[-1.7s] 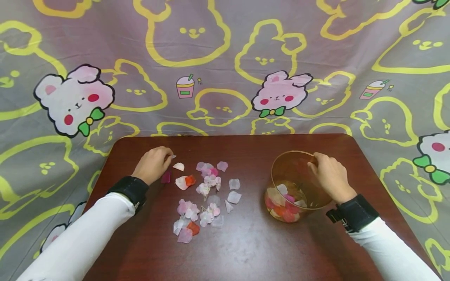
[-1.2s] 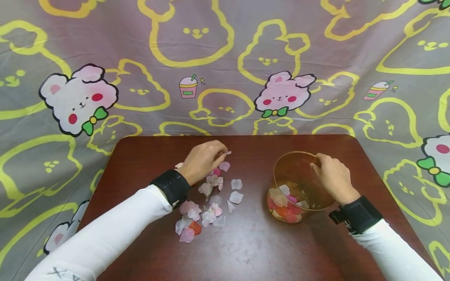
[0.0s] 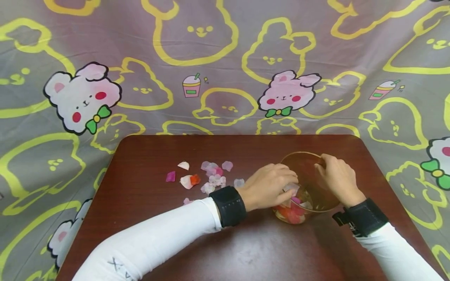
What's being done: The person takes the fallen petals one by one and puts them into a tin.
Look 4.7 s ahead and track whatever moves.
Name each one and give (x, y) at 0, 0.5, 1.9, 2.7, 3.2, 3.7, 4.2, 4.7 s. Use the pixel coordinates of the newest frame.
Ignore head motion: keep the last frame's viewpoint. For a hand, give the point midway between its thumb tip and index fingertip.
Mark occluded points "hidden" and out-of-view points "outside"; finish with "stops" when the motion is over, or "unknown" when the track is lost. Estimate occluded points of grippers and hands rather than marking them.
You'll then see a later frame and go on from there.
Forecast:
cream petal: (184, 165) (184, 165) (184, 167) (230, 154) (280, 169) (301, 191) hidden hidden
left hand: (284, 184) (233, 158) (174, 166) (219, 155) (266, 168) (285, 188) (283, 182) (233, 170)

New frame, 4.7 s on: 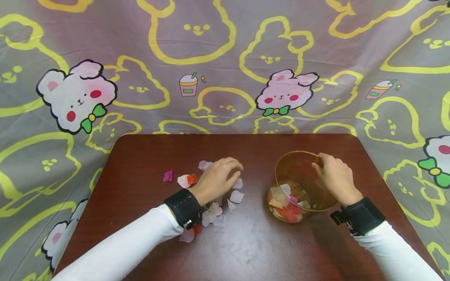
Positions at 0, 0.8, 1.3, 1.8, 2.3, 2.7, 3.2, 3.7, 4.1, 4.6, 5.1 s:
magenta petal: (167, 176) (167, 176) (174, 171) (181, 165) (235, 156) (283, 176) (297, 197) hidden hidden hidden hidden
left hand: (231, 170) (164, 176) (160, 178) (173, 163) (226, 156) (270, 174) (284, 192) (269, 183) (231, 188) (191, 205) (175, 221)

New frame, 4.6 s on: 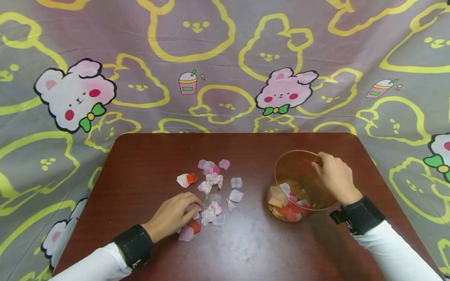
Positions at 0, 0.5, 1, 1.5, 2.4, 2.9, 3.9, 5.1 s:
white petal: (178, 225) (178, 225) (173, 217) (188, 185) (274, 176) (298, 190) (207, 151) (180, 178)
left hand: (191, 205) (174, 221) (168, 214) (181, 185) (261, 176) (282, 190) (199, 153) (172, 177)

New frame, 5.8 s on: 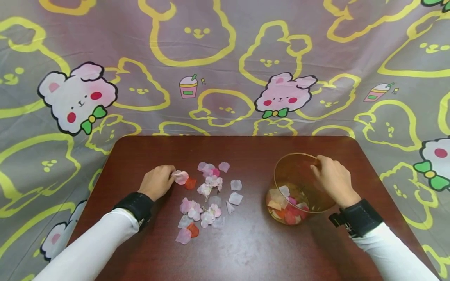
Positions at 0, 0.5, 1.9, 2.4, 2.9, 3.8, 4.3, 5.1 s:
white petal: (177, 173) (179, 170) (288, 163) (284, 174) (281, 185) stops
pale peach petal: (181, 178) (181, 178) (196, 177) (196, 177) (196, 177) (196, 177) (197, 180) (194, 177)
left hand: (168, 175) (172, 172) (274, 162) (285, 187) (234, 154) (185, 173) stops

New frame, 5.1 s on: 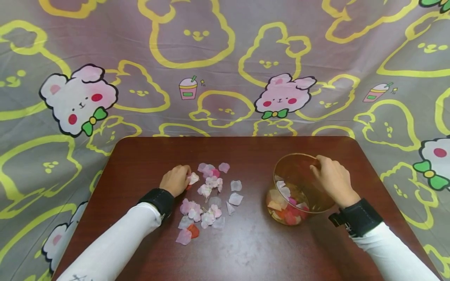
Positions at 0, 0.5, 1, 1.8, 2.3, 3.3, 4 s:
pale peach petal: (193, 178) (193, 177) (193, 172) (235, 150) (284, 172) (276, 204) (276, 204)
left hand: (182, 175) (180, 175) (179, 166) (220, 145) (270, 163) (265, 173) (205, 181)

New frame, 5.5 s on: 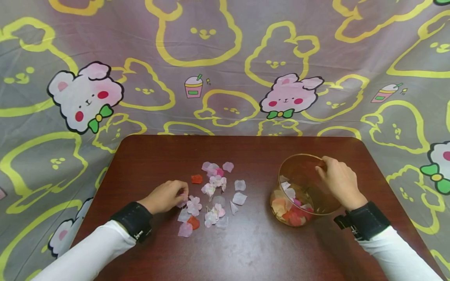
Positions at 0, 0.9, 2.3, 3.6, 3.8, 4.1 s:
pink blossom cluster: (192, 205) (206, 184) (302, 173) (284, 206) stops
left hand: (179, 196) (199, 178) (290, 168) (245, 158) (223, 165) (198, 178)

